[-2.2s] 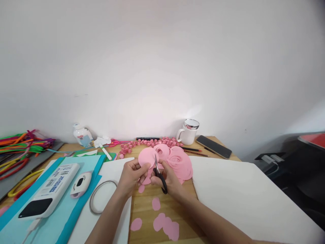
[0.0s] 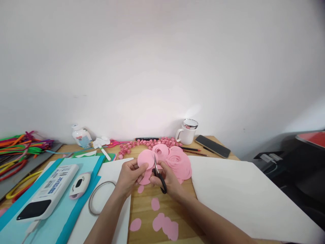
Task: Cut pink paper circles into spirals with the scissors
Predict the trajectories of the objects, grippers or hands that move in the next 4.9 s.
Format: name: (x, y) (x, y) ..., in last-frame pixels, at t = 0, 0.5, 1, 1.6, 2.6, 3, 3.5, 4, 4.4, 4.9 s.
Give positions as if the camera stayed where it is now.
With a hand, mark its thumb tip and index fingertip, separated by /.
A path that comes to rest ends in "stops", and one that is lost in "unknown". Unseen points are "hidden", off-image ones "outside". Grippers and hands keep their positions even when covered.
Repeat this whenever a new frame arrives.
left hand: (151, 164)/(143, 171) (149, 162)/(142, 169) (144, 158)/(142, 166) (149, 161)/(145, 171) (150, 163)/(144, 169) (146, 158)/(142, 166) (151, 163)/(145, 172) (151, 164)/(145, 171) (150, 163)/(144, 170) (147, 161)/(141, 168)
right hand: (148, 181)/(152, 167) (149, 179)/(151, 166) (149, 179)/(150, 167) (146, 183)/(148, 169) (149, 179)/(150, 166) (146, 183)/(148, 169) (146, 183)/(149, 168) (146, 183)/(151, 173) (147, 180)/(149, 174) (147, 181)/(151, 179)

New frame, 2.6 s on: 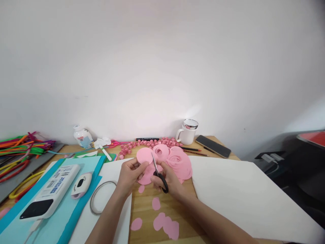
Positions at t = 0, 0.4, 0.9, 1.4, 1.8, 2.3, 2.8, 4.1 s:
left hand: (151, 163)/(145, 169) (146, 158)/(143, 166) (152, 163)/(146, 172) (152, 164)/(146, 171) (151, 163)/(145, 170) (147, 160)/(142, 168) (150, 163)/(145, 170) (148, 159)/(145, 166)
right hand: (149, 179)/(151, 165) (147, 182)/(149, 169) (146, 183)/(150, 168) (147, 182)/(151, 172) (148, 180)/(149, 174) (147, 181)/(152, 179) (146, 184)/(151, 176) (147, 183)/(152, 180)

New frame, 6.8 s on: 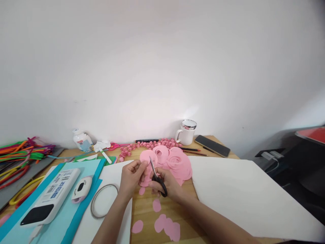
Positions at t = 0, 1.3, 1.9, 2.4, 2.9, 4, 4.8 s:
right hand: (147, 187)/(151, 182) (148, 183)/(152, 180) (147, 185)/(152, 182) (148, 183)/(151, 177) (148, 184)/(153, 179) (147, 185)/(151, 178) (148, 183)/(152, 172)

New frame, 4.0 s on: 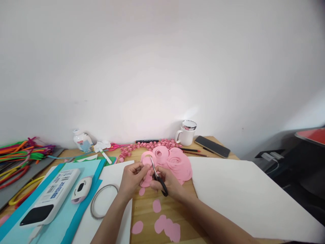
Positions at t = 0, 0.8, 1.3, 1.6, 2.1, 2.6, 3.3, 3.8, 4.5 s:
black-handled scissors: (157, 178) (157, 177) (161, 171) (176, 158) (180, 158) (164, 169) (167, 165) (171, 163) (159, 177)
pink paper circle: (148, 161) (149, 164) (161, 185) (175, 150) (172, 162) stops
pink paper circle: hidden hidden (147, 175) (147, 175) (148, 173) (147, 173) (147, 173) (145, 166) (141, 156)
small pink paper oval: hidden hidden (149, 170) (162, 203) (163, 209) stops
left hand: (150, 165)/(146, 175) (150, 164)/(145, 176) (152, 170)/(143, 182) (158, 189)/(151, 192) (149, 180)/(149, 178) (150, 181)/(152, 180) (145, 180)/(149, 174) (141, 162)/(140, 166) (145, 162)/(144, 171)
right hand: (148, 185)/(152, 178) (148, 184)/(152, 173) (152, 175)/(158, 173) (167, 155)/(173, 158) (170, 154)/(174, 153) (153, 170)/(154, 165) (159, 162)/(160, 164) (162, 160)/(162, 159) (152, 186)/(149, 178)

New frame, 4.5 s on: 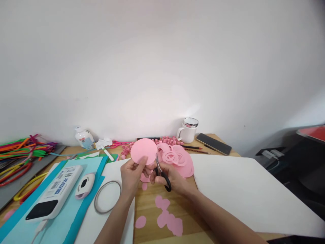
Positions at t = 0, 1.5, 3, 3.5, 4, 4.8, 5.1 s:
pink paper circle: (144, 152) (146, 157) (148, 156) (150, 156) (150, 155) stops
left hand: (147, 158)/(146, 167) (155, 164)/(150, 177) (155, 163)/(148, 177) (156, 164)/(150, 178) (154, 162)/(147, 173) (155, 163)/(147, 176) (151, 159)/(148, 172)
right hand: (155, 181)/(151, 174) (150, 183)/(151, 175) (152, 178)/(156, 173) (152, 179)/(157, 173) (153, 176)/(156, 172) stops

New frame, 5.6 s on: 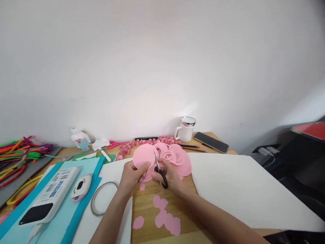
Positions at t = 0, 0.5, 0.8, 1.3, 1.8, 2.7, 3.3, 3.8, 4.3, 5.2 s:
left hand: (151, 163)/(143, 177) (150, 163)/(140, 177) (149, 162)/(139, 176) (149, 162)/(140, 177) (146, 158)/(142, 169) (148, 159)/(143, 171) (152, 164)/(143, 176) (151, 163)/(141, 176) (151, 162)/(144, 174) (151, 162)/(144, 174)

